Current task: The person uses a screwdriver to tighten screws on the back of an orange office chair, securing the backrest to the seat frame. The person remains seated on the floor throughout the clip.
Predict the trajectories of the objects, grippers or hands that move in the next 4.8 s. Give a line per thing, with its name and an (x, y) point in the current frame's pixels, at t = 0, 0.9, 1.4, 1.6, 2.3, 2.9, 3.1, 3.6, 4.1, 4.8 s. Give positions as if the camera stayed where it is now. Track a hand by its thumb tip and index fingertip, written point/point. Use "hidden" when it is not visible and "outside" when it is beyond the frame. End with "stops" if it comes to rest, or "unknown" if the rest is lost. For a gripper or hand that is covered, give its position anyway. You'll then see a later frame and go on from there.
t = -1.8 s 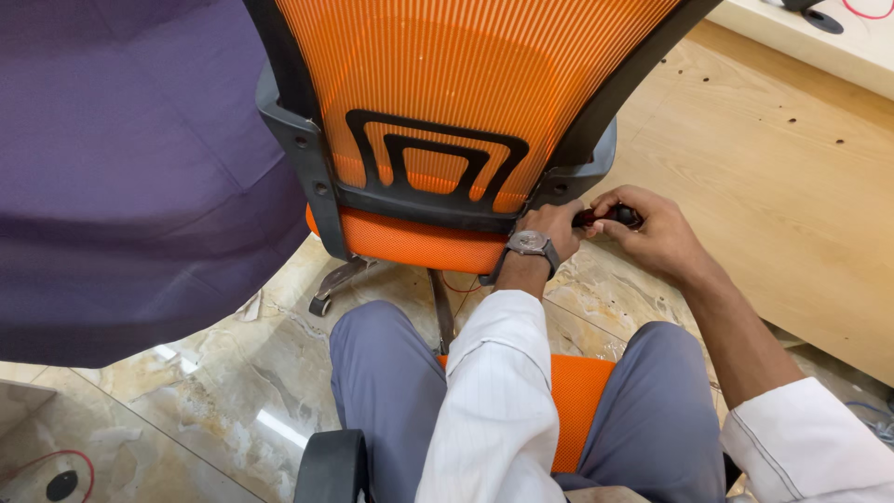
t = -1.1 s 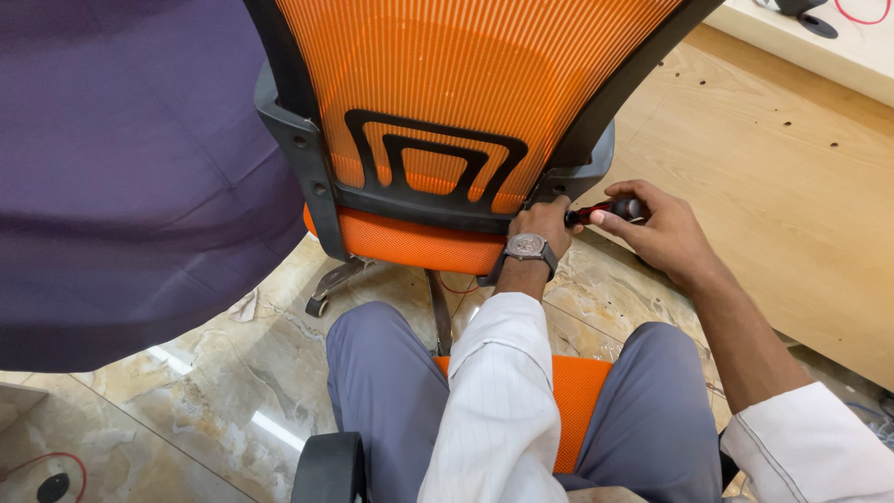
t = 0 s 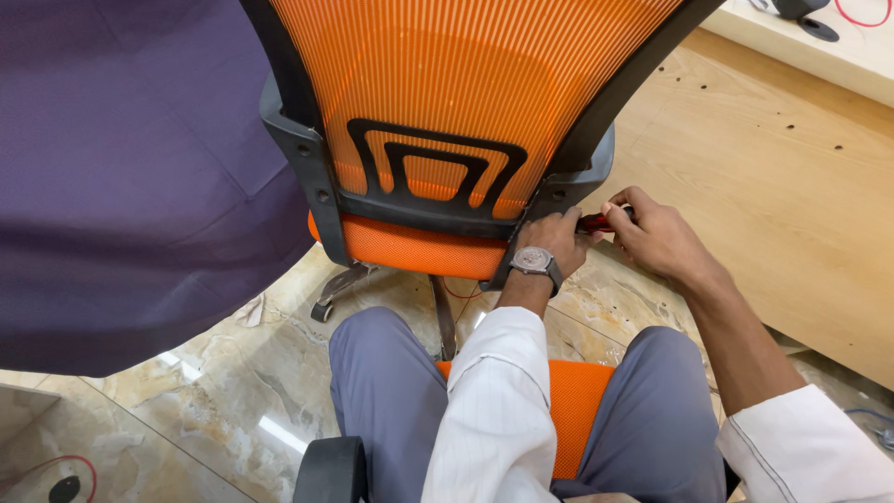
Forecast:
left hand: (600, 236)/(575, 222) (589, 240)/(580, 222) (586, 229)/(580, 202) (584, 234)/(576, 215) (585, 233)/(570, 221) (586, 225)/(578, 216) (590, 227)/(580, 214) (579, 231)/(573, 217) (595, 242)/(580, 218) (598, 232)/(585, 215)
right hand: (607, 210)/(615, 214) (598, 224)/(613, 209) (587, 220)/(581, 200) (586, 212)/(601, 181) (606, 213)/(627, 209) (606, 201)/(630, 214) (607, 199)/(628, 218) (603, 206)/(608, 187) (602, 234)/(592, 227) (605, 223)/(599, 200)

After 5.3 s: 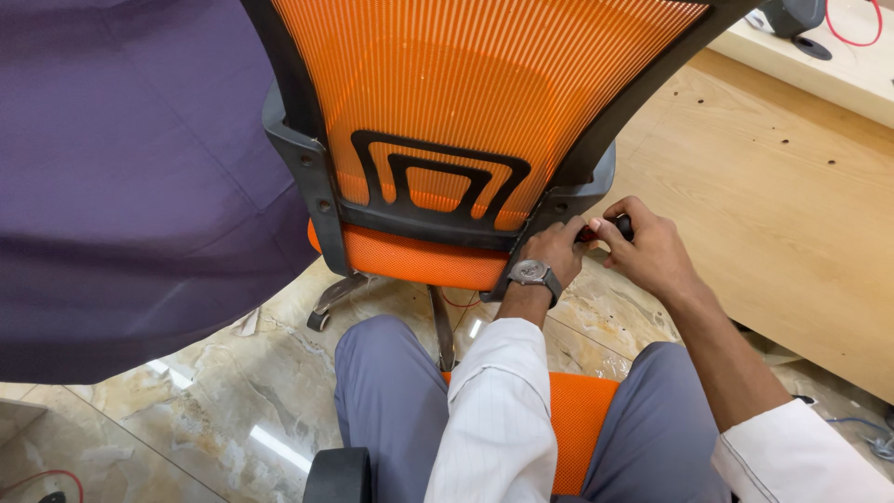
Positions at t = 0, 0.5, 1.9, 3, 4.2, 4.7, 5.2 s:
left hand: (585, 246)/(581, 228) (586, 242)/(575, 231) (584, 233)/(581, 209) (567, 242)/(578, 232) (573, 246)/(577, 232) (583, 251)/(570, 227) (580, 247)/(564, 228)
right hand: (594, 222)/(609, 222) (591, 218)/(599, 224) (615, 207)/(612, 179) (626, 249)/(615, 223) (607, 242)/(604, 225) (608, 231)/(619, 231) (596, 233)/(609, 241)

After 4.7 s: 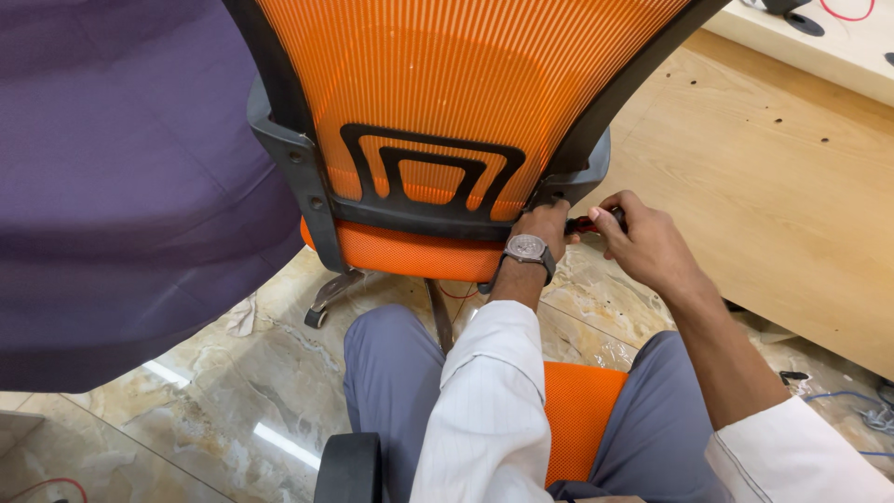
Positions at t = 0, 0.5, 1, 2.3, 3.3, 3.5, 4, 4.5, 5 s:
left hand: (573, 239)/(559, 215) (569, 235)/(552, 217) (557, 230)/(553, 224) (569, 231)/(552, 217) (581, 225)/(572, 209) (585, 241)/(567, 213) (574, 224)/(571, 203) (588, 244)/(564, 218) (571, 227)/(562, 224)
right hand: (595, 217)/(607, 217) (582, 220)/(597, 228) (579, 215)/(598, 218) (581, 223)/(603, 217) (600, 199)/(615, 200) (592, 213)/(607, 216) (602, 198)/(603, 194) (594, 217)/(611, 191) (588, 221)/(606, 181)

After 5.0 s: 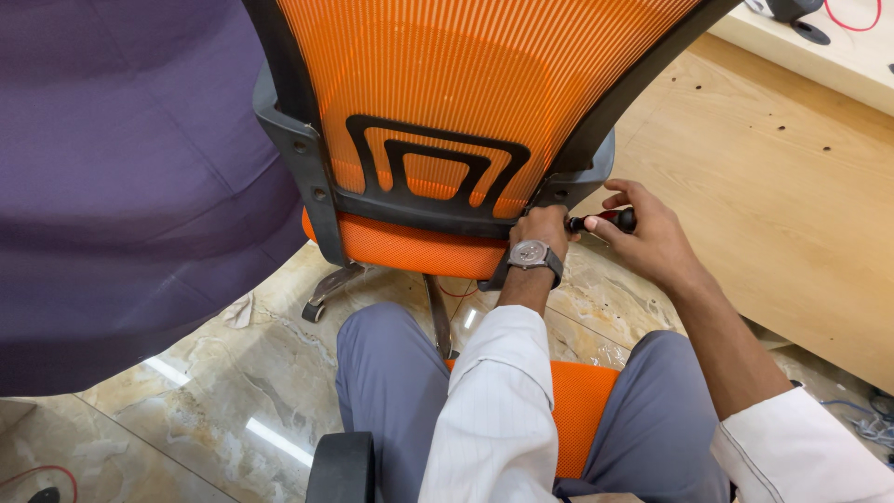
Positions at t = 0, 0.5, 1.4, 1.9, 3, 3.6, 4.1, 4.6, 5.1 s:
left hand: (573, 229)/(564, 226) (559, 233)/(558, 217) (564, 229)/(559, 208) (571, 225)/(557, 206) (571, 228)/(557, 207) (570, 227)/(555, 207) (578, 237)/(564, 215) (570, 245)/(558, 219) (577, 251)/(565, 231)
right hand: (591, 223)/(609, 184) (576, 239)/(578, 207) (581, 186)/(601, 187) (581, 195)/(589, 198) (570, 218)/(595, 206) (582, 217)/(587, 212) (582, 221)/(596, 197) (576, 242)/(573, 202) (574, 246)/(589, 214)

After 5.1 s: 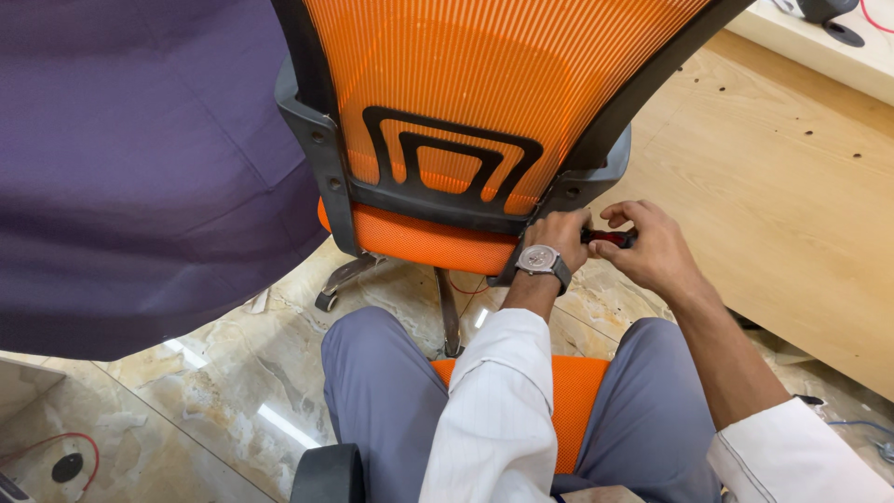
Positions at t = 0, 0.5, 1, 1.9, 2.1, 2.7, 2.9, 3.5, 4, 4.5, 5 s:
red and black screwdriver: (591, 236) (594, 229) (582, 231) (598, 245) (614, 239) (606, 248) (596, 251) (597, 243) (623, 238) (535, 285) (568, 278)
orange mesh-back office chair: (453, 126) (453, 126) (453, 126) (453, 126) (453, 126) (453, 126) (453, 126) (453, 126) (450, 123) (460, 129) (481, 139)
left hand: (595, 251)/(582, 232) (589, 238)/(593, 218) (577, 234)/(570, 218) (584, 240)/(580, 248) (607, 250)/(620, 224) (597, 263)/(599, 244) (599, 262)/(593, 243) (588, 255)/(573, 235) (451, 234)/(430, 219) (449, 246)/(447, 191) (424, 255)/(394, 204)
right hand: (591, 245)/(607, 215) (614, 209)/(627, 212) (594, 234)/(608, 216) (617, 247)/(621, 239) (616, 251)/(629, 228) (601, 249)/(620, 231) (595, 272)/(607, 247) (621, 239)/(631, 249) (658, 207)/(662, 209) (525, 248)/(545, 251) (554, 252)/(576, 248)

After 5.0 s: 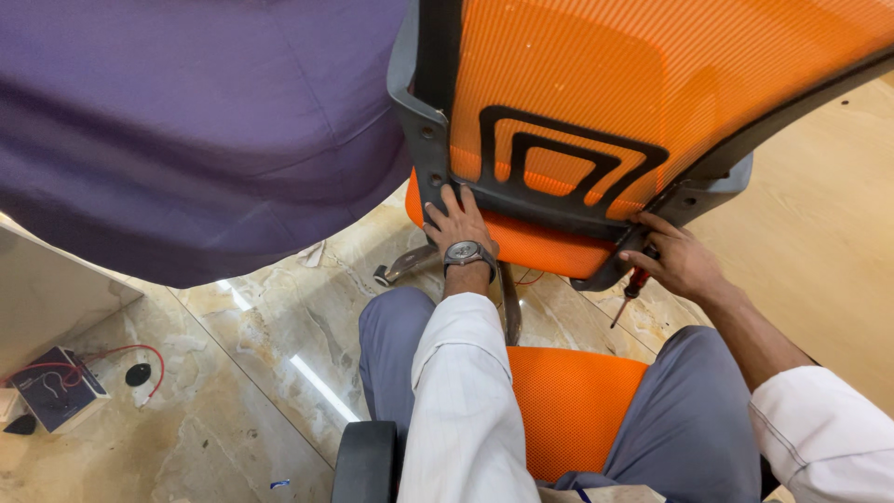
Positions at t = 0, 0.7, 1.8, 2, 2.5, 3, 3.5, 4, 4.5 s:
red and black screwdriver: (634, 286) (615, 264) (603, 242) (593, 237) (580, 263) (564, 275) (571, 276) (567, 275) (581, 282)
orange mesh-back office chair: (574, 127) (600, 134) (571, 127) (578, 126) (591, 131) (588, 130) (586, 130) (585, 124) (596, 143)
left hand: (484, 241)/(462, 184) (489, 232)/(443, 218) (510, 243)/(470, 232) (515, 233)/(481, 232) (528, 244)/(489, 233) (521, 244)/(480, 238) (518, 241)/(478, 236) (522, 242)/(477, 240) (548, 269)/(504, 258)
right hand: (624, 256)/(648, 256) (628, 226)/(656, 229) (594, 220)/(624, 199) (596, 205)/(633, 180) (566, 241)/(595, 242) (558, 255)/(589, 250) (564, 260)/(590, 255) (567, 259)/(593, 254) (581, 261)/(612, 262)

